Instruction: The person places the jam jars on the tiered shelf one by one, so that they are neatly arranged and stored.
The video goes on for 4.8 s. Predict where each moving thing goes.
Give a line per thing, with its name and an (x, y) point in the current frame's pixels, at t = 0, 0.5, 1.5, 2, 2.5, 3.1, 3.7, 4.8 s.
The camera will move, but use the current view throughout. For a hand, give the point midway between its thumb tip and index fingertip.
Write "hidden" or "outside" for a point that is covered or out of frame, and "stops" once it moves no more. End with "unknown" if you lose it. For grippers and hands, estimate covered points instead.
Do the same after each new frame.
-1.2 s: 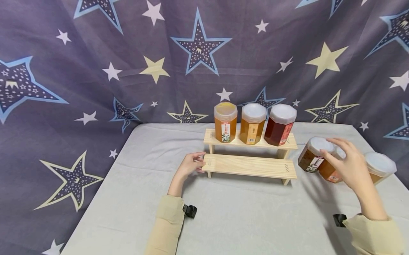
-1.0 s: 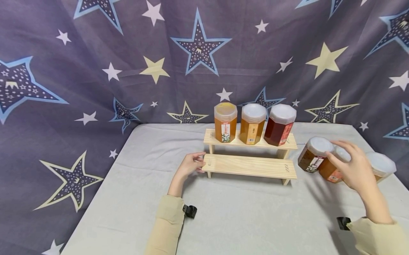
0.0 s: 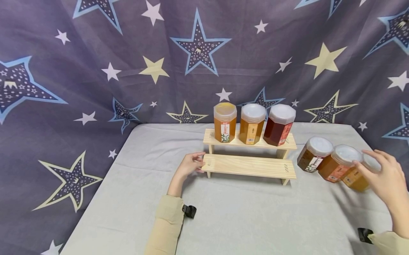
golden jam jar with yellow label: (366, 173) (365, 173) (365, 172) (366, 173) (367, 176) (368, 182) (353, 179) (298, 164)
right hand: (355, 155) (361, 157) (364, 159) (367, 161) (368, 164) (367, 170) (351, 166) (294, 156)

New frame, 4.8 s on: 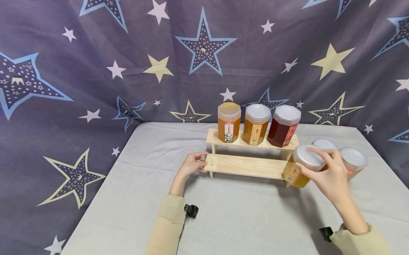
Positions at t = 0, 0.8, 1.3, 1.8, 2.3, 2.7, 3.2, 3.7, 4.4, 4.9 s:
golden jam jar with yellow label: (303, 166) (272, 158) (254, 156) (241, 153) (230, 153) (226, 152) stops
right hand: (298, 158) (267, 151) (248, 149) (233, 146) (222, 145) (218, 145) (215, 145) (219, 147) (240, 147) (262, 148)

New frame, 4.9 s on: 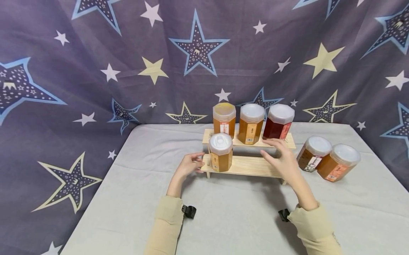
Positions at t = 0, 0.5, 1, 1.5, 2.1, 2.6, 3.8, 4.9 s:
amber jam jar with orange-red label: (338, 163) (338, 163) (338, 163) (338, 163) (338, 163) (337, 163) (336, 167) (317, 165)
right hand: (257, 147) (282, 145) (297, 148) (314, 150) (332, 151) (332, 151) (331, 155) (312, 153)

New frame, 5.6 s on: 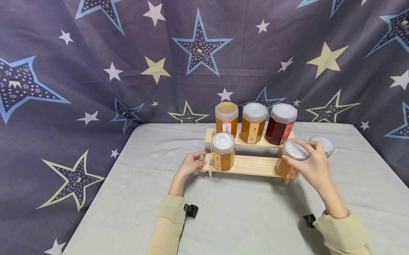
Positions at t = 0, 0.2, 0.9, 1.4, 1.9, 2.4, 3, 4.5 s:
amber jam jar with orange-red label: (291, 160) (284, 159) (261, 156) (253, 155) stops
right hand: (285, 150) (277, 150) (251, 147) (244, 146) (241, 145) (251, 145) (289, 143) (311, 142)

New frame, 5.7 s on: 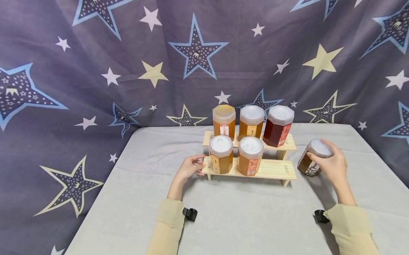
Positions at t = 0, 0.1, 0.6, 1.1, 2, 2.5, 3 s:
dark brown jam jar with white label: (315, 158) (315, 158) (316, 158) (315, 159) (288, 158) (281, 157) (279, 157)
right hand: (311, 146) (312, 146) (313, 146) (311, 147) (284, 147) (276, 147) (272, 148)

